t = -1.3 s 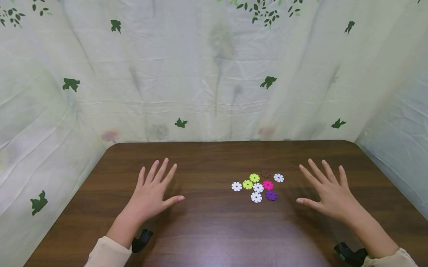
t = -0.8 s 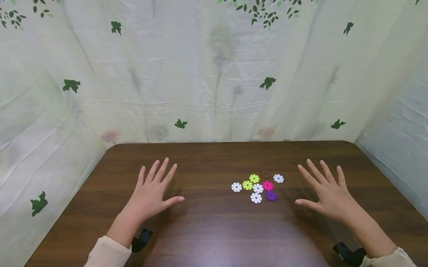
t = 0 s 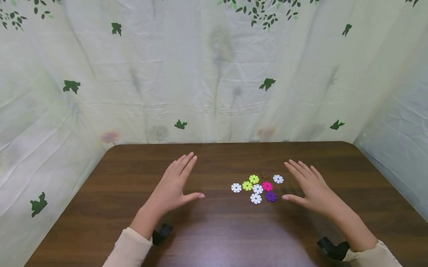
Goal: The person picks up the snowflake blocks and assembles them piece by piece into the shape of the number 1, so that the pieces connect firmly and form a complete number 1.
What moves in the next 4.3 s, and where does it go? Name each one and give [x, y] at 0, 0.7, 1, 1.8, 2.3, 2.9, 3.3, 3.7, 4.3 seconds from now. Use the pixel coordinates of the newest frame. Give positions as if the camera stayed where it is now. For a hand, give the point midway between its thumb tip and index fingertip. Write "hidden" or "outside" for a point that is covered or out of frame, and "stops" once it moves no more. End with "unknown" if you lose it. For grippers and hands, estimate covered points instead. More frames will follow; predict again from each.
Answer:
white snowflake block: [236, 188] [236, 188] [236, 188] [236, 188] [235, 188] [236, 180] stops
purple snowflake block: [271, 197] [271, 197] [271, 197] [271, 197] [271, 196] [270, 188] [261, 175] [250, 173] [247, 175]
left hand: [194, 176] [216, 179] [222, 182] [230, 186] [231, 187] [232, 179] stops
right hand: [277, 179] [267, 190] [266, 193] [265, 195] [266, 196] [265, 188] [256, 176] [245, 174] [244, 176]

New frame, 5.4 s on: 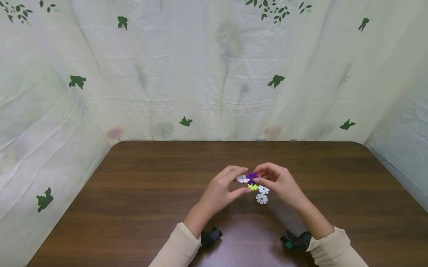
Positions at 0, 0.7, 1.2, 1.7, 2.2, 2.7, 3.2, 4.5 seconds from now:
purple snowflake block: [252, 178] [248, 180] [246, 179] stops
pink snowflake block: [273, 187] [273, 187] [273, 187] [273, 187] [274, 186] [276, 179] [269, 170] [254, 177]
right hand: [248, 177] [249, 176] [262, 177] [265, 183] [266, 186] [268, 178] [262, 170] [249, 180]

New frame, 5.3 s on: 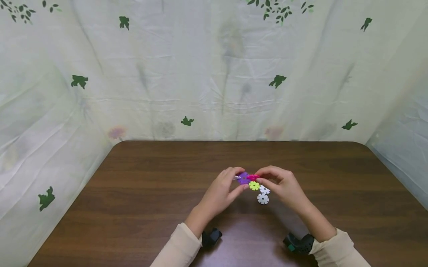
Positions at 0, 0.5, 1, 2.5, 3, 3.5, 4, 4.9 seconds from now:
white snowflake block: [238, 177] [235, 184] [233, 188] [232, 186] [232, 186] [232, 187] stops
purple snowflake block: [243, 178] [242, 181] [238, 183] stops
pink snowflake block: [253, 177] [252, 179] [248, 182] [246, 180] [246, 180] [246, 180] [246, 181] [248, 184]
white snowflake block: hidden hidden hidden [285, 180] [285, 177] [279, 169] [268, 173] [259, 181]
right hand: [250, 179] [249, 179] [249, 178] [278, 178] [277, 175] [274, 168] [263, 174] [255, 182]

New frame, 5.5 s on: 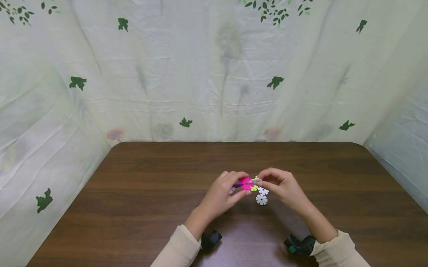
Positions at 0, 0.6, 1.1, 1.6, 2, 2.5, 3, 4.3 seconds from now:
white snowflake block: [255, 181] [252, 182] [249, 184] stops
white snowflake block: [263, 191] [263, 191] [263, 191] [263, 191] [263, 191] [263, 191] [265, 189] [261, 179]
right hand: [251, 182] [248, 182] [246, 183] [258, 177] [258, 183] [257, 189] [258, 187] [256, 180]

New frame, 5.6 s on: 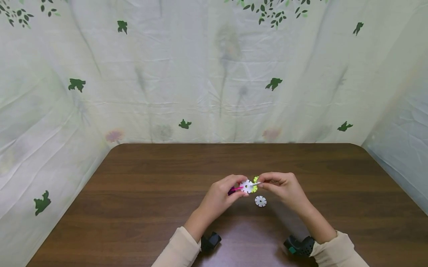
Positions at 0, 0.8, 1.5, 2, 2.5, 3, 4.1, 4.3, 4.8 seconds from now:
pink snowflake block: [238, 188] [237, 187] [233, 193] [232, 191] stops
white snowflake block: [247, 186] [246, 187] [241, 191] [239, 190] stops
white snowflake block: [256, 184] [256, 183] [249, 188] [247, 185] stops
white snowflake block: [261, 201] [261, 201] [261, 201] [261, 201] [261, 201] [261, 201] [261, 197] [262, 189] [258, 177]
right hand: [253, 185] [250, 183] [245, 185] [245, 183] [254, 186] [253, 196] [255, 194] [256, 187] [255, 177]

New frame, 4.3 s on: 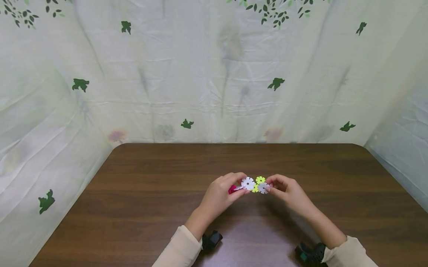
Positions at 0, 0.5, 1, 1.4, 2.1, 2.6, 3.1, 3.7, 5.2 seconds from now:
white snowflake block: [248, 184] [248, 183] [248, 184] [248, 186] [248, 185] [243, 188] [239, 187] stops
white snowflake block: [264, 188] [261, 176] [260, 181] [257, 185] [256, 182] [252, 186] [248, 184] stops
right hand: [259, 187] [257, 177] [255, 182] [254, 185] [253, 184] [248, 185] [252, 178] [267, 170] [268, 178]

